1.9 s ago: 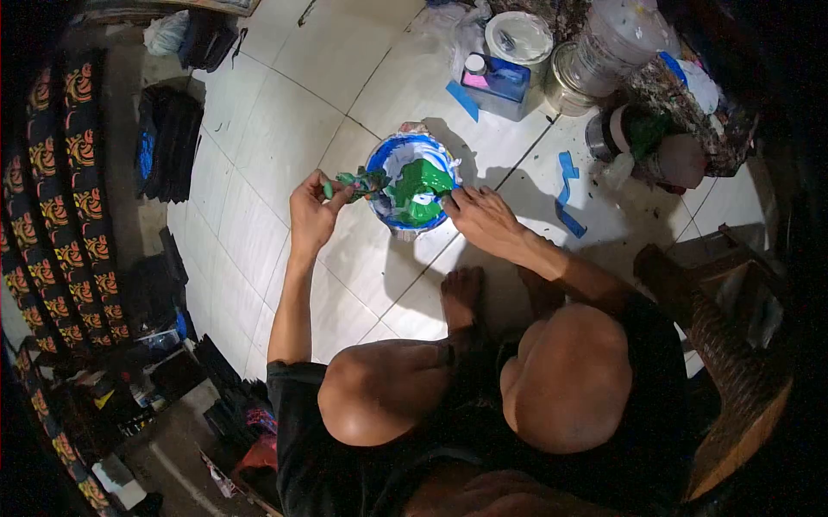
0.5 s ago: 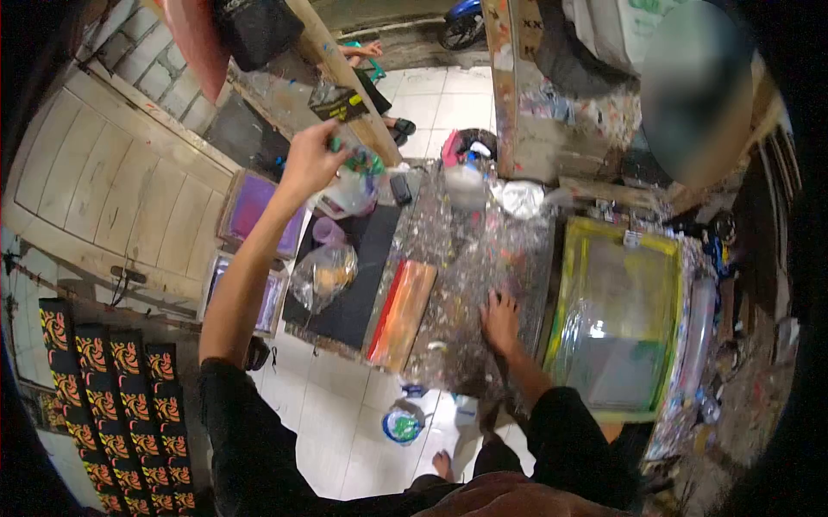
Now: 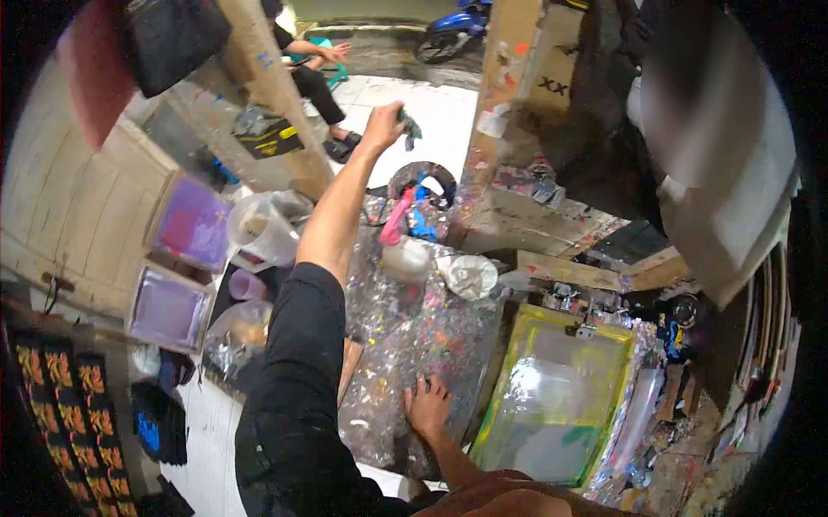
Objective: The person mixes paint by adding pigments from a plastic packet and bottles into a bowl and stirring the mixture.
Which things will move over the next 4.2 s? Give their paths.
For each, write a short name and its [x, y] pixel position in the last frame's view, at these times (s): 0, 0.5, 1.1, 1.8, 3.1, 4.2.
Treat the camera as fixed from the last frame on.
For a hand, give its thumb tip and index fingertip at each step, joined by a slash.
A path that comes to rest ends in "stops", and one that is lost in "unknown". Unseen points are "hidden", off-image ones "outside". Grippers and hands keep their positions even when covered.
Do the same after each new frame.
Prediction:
blue stirring stick: hidden hidden [342, 466] [342, 466] hidden [317, 469]
blue tape strip: [382, 447] [382, 447] [382, 447] [378, 441] [305, 329] hidden
green-stained clear plastic wrapper: [388, 435] [388, 435] [388, 435] [388, 443] [319, 297] hidden
left hand: [405, 121]/[397, 114] [310, 304]/[298, 290] [267, 476]/[270, 481] [288, 439]/[287, 437] [371, 454]/[369, 445] [308, 464]/[312, 462]
right hand: [409, 391]/[423, 376] [408, 390]/[421, 376] [344, 488]/[344, 482] [381, 451]/[383, 449] [283, 323]/[289, 301] [328, 468]/[328, 466]

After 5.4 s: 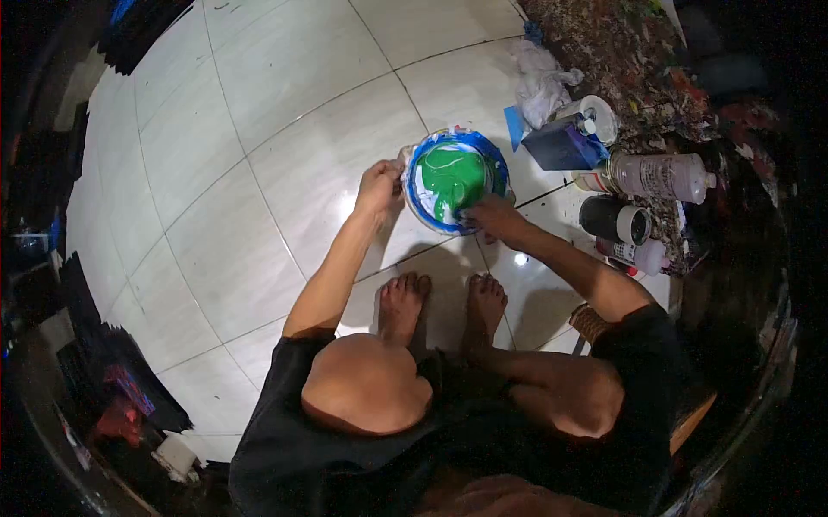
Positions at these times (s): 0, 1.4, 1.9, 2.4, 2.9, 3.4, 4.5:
blue-rimmed paint bowl: [454, 181] [470, 178] [470, 176] [467, 173] [475, 174] stops
blue stirring stick: [462, 212] [468, 184] [489, 171] [475, 149] [467, 179] [494, 166] [486, 191]
left hand: [399, 166]/[403, 167] [414, 184]/[419, 185] [415, 180]/[419, 183] [414, 159]/[420, 157] [420, 183]/[424, 182] stops
right hand: [473, 217]/[477, 216] [474, 198]/[473, 201] [499, 193]/[504, 189] [494, 171]/[496, 163] [482, 202]/[482, 193] [501, 193]/[503, 190] [489, 192]/[496, 192]

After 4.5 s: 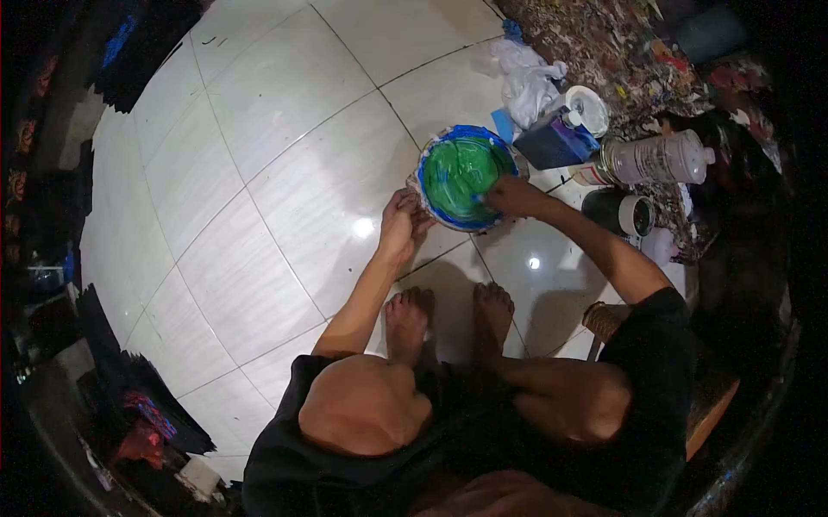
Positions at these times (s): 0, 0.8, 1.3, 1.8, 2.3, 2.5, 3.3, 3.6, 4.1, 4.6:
blue stirring stick: [480, 198] [438, 198] [454, 181] [466, 166] [479, 155] [481, 159] [489, 177] [482, 186] [484, 179] [478, 184]
left hand: [414, 195]/[420, 196] [407, 141]/[413, 140] [406, 176]/[412, 174] [404, 180]/[412, 179] [404, 182]/[412, 181] [404, 182]/[411, 179] [398, 213]/[369, 196] [385, 220]/[373, 198] [377, 227]/[352, 200] [408, 266]/[401, 236]
right hand: [484, 199]/[491, 198] [462, 208]/[464, 203] [494, 235]/[495, 223] [487, 185]/[489, 181] [488, 180]/[489, 175] [488, 192]/[490, 188] [502, 189]/[502, 184] [499, 200]/[497, 193] [504, 194]/[503, 189] [502, 193]/[498, 188]

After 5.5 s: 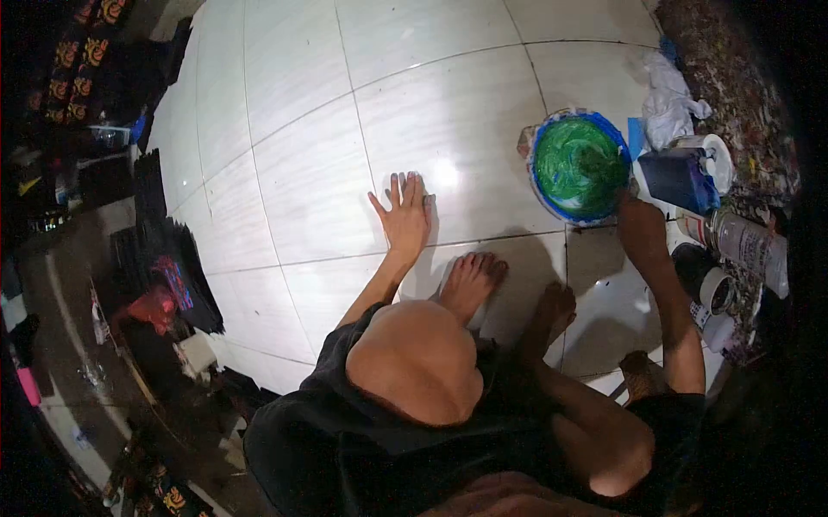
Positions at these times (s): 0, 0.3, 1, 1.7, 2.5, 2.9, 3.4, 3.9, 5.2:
blue stirring stick: [621, 185] [613, 196] [668, 324] hidden hidden hidden hidden hidden hidden
brown woven plastic stool: [642, 375] [642, 375] [642, 375] [679, 491] [692, 502] stops
dark bottle with red cap: [686, 319] [686, 319] [686, 319] [686, 319] [686, 319] [684, 325] [683, 304] [715, 386] hidden
left hand: [428, 198]/[417, 175] [431, 221]/[431, 201] [751, 245]/[754, 235] unknown
right hand: [627, 209]/[623, 199] [613, 213]/[613, 207] [659, 402]/[662, 398] [621, 490]/[629, 482] [649, 464]/[651, 465] [639, 468]/[641, 468] [634, 467]/[636, 468] [634, 462]/[638, 463] outside

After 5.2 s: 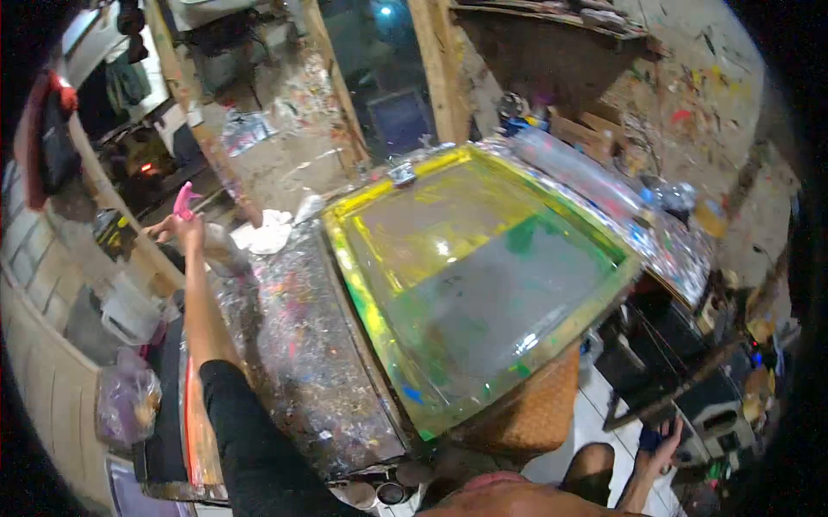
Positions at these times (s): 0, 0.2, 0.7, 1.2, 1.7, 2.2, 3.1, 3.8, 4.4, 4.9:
spray bottle with pink trigger: [215, 240] [227, 253] [282, 395] [290, 388] [295, 387] [284, 355] [220, 261] hidden hidden hidden
dark blue rag: [651, 438] [639, 423] [261, 249] [249, 235] [233, 228] [220, 216] [203, 187] hidden hidden outside
left hand: [205, 211]/[188, 185] [217, 213]/[209, 186] [242, 305]/[226, 277] [242, 299]/[243, 282] [241, 292]/[245, 275] [225, 263]/[229, 253] [195, 210]/[192, 206] outside/[237, 491] outside outside
right hand: [680, 413]/[674, 404] [666, 386]/[661, 368] [235, 215]/[230, 225] [209, 214]/[216, 221] [215, 219]/[220, 219] [199, 199]/[203, 206] [201, 169]/[193, 176] outside/[171, 516] outside outside

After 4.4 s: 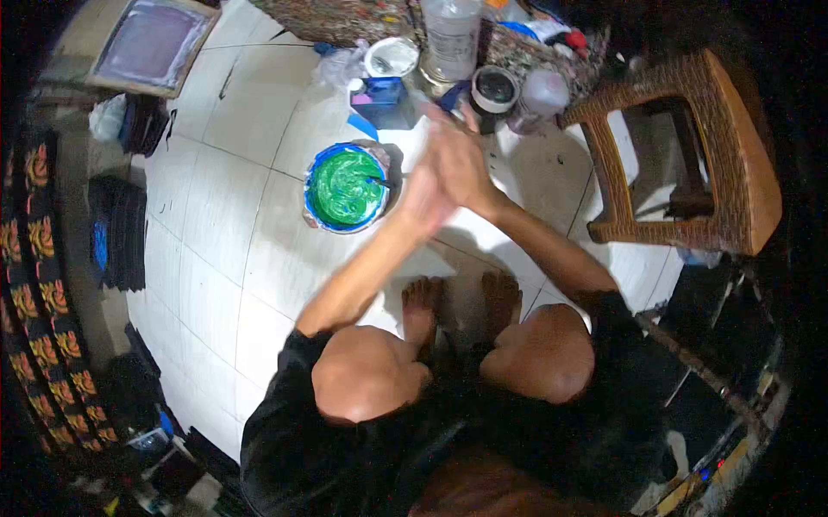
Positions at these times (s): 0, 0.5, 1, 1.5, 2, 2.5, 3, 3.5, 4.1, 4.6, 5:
dark blue rag: hidden [452, 177] [459, 174] [460, 173] [491, 166] [488, 168] [485, 169] [483, 171] [495, 178] [453, 179] [439, 167]
left hand: [429, 134]/[463, 125] [456, 159]/[471, 155] [459, 180]/[469, 180] [456, 167]/[466, 174] [494, 177]/[488, 168] [470, 168]/[485, 160] [495, 199]/[504, 178] [483, 206]/[493, 173] [471, 172]/[501, 176] [453, 157]/[465, 158] [434, 151]/[445, 160]
right hand: [432, 133]/[424, 114] [463, 180]/[464, 168] [470, 196]/[470, 171] [456, 209]/[456, 185] [498, 168]/[482, 170] [466, 183]/[459, 165] [493, 157]/[484, 141] [489, 161]/[476, 166] [500, 155]/[487, 153] [514, 172]/[463, 173] [465, 213]/[461, 189]

